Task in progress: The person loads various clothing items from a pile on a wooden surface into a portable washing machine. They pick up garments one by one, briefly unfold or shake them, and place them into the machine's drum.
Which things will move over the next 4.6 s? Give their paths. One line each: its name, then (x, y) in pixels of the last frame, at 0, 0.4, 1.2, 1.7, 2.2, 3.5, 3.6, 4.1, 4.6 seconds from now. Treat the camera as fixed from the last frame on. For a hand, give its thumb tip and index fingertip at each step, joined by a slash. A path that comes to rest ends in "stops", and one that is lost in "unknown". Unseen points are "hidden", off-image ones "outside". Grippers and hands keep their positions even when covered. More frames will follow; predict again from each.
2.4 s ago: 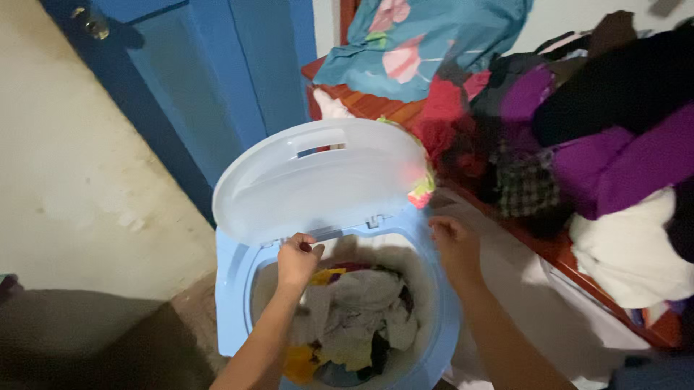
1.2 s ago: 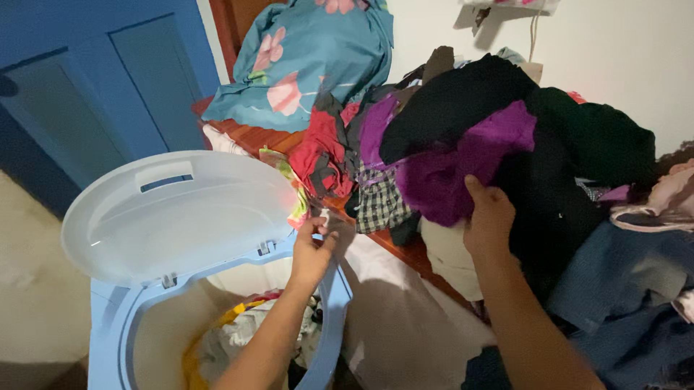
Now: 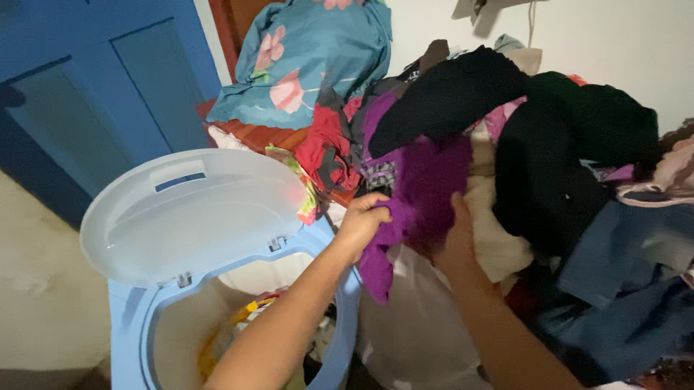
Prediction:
purple camisole top: (421, 195) (395, 220) (341, 267) (254, 297) (253, 253) (234, 275) (240, 269) (276, 281) (276, 273)
left hand: (389, 216)/(396, 208) (368, 240)/(376, 228) (310, 231)/(316, 223) (251, 256)/(258, 256) (188, 254)/(196, 266) (224, 223)/(230, 202) (225, 226)/(223, 200) (283, 280)/(285, 258) (261, 283)/(266, 279)
right hand: (454, 197)/(439, 199) (416, 211)/(419, 189) (311, 245)/(304, 245) (269, 226)/(257, 233) (323, 181)/(317, 183) (291, 220)/(292, 209) (287, 210)/(292, 204) (279, 184)/(269, 189) (300, 179)/(291, 182)

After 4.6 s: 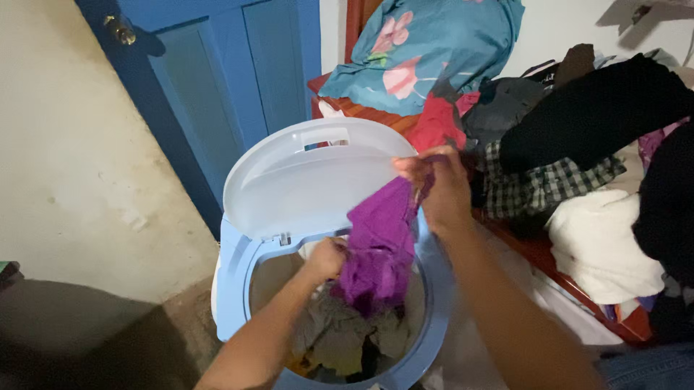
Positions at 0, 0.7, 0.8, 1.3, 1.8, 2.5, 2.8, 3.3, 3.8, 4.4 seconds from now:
purple camisole top: (380, 245) (381, 234) (381, 235) (360, 248) (370, 262) (366, 263) (367, 269) (367, 292) (359, 317) (359, 317)
pink and green floral garment: (424, 177) (424, 177) (424, 177) (424, 177) (424, 177) (424, 177) (424, 177) (424, 177) (425, 187) (443, 177)
left hand: (345, 254)/(348, 251) (254, 180)/(283, 169) (260, 180)/(288, 178) (314, 212)/(297, 206) (269, 182)/(284, 209) (332, 183)/(336, 184) (347, 188)/(347, 193) (352, 214)/(350, 213) (350, 210)/(347, 208) (378, 219)/(376, 207)
right hand: (435, 158)/(424, 159) (448, 174)/(448, 160) (446, 176)/(445, 160) (456, 197)/(454, 184) (440, 228)/(451, 218) (423, 204)/(420, 203) (412, 228)/(414, 217) (414, 219)/(417, 206) (422, 214)/(423, 199) (430, 182)/(427, 191)

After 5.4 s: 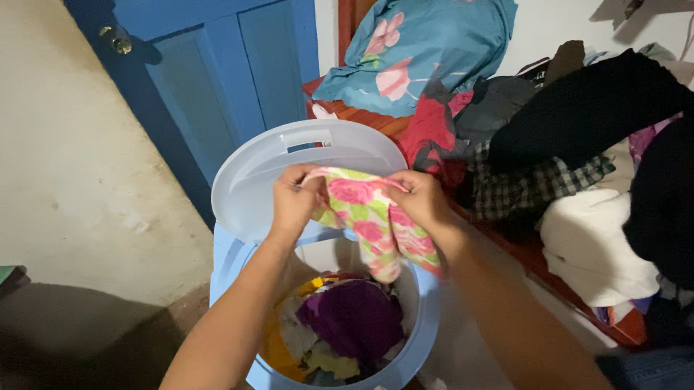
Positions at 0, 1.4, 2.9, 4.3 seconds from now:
pink and green floral garment: (374, 214) (369, 236) (351, 250) (341, 281)
left hand: (318, 177)/(324, 174) (346, 210)/(350, 193) (268, 230)/(269, 221) (313, 246)/(312, 244)
right hand: (383, 189)/(383, 182) (354, 212)/(349, 202) (395, 224)/(393, 225) (421, 206)/(426, 195)

